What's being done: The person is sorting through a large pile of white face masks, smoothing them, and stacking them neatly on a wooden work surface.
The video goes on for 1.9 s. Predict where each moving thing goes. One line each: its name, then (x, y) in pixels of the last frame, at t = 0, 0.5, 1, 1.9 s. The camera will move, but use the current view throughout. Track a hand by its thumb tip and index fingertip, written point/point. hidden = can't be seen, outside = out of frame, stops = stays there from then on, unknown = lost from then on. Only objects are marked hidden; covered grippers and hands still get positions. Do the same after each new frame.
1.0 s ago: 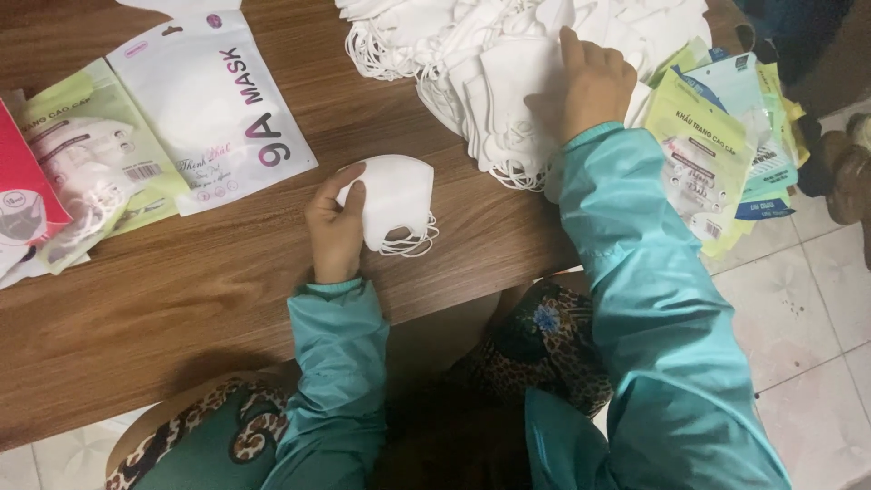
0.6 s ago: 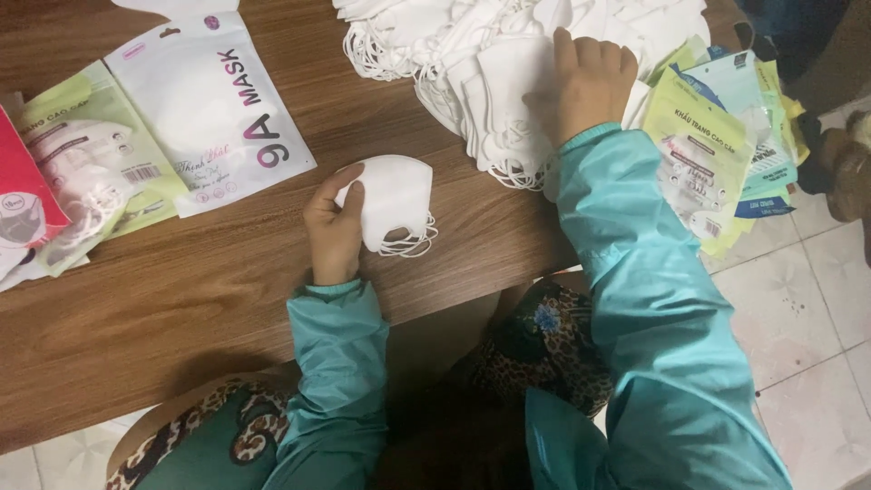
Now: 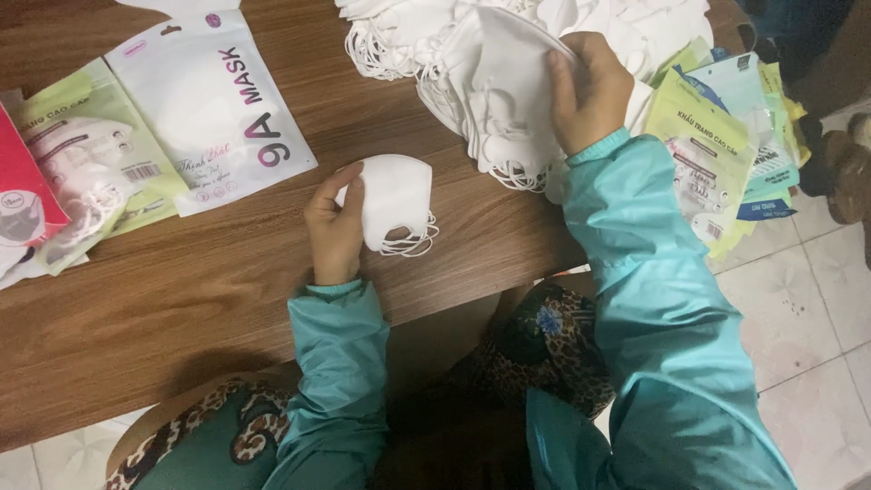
white folded face mask: (520, 71) (424, 170) (405, 200) (403, 197)
left hand: (360, 180)/(361, 167) (341, 173)/(363, 169) (356, 175)/(367, 170) (365, 180)/(365, 166)
right hand: (557, 52)/(556, 49) (446, 141)/(444, 134) (443, 137)/(448, 126) (524, 94)/(557, 52)

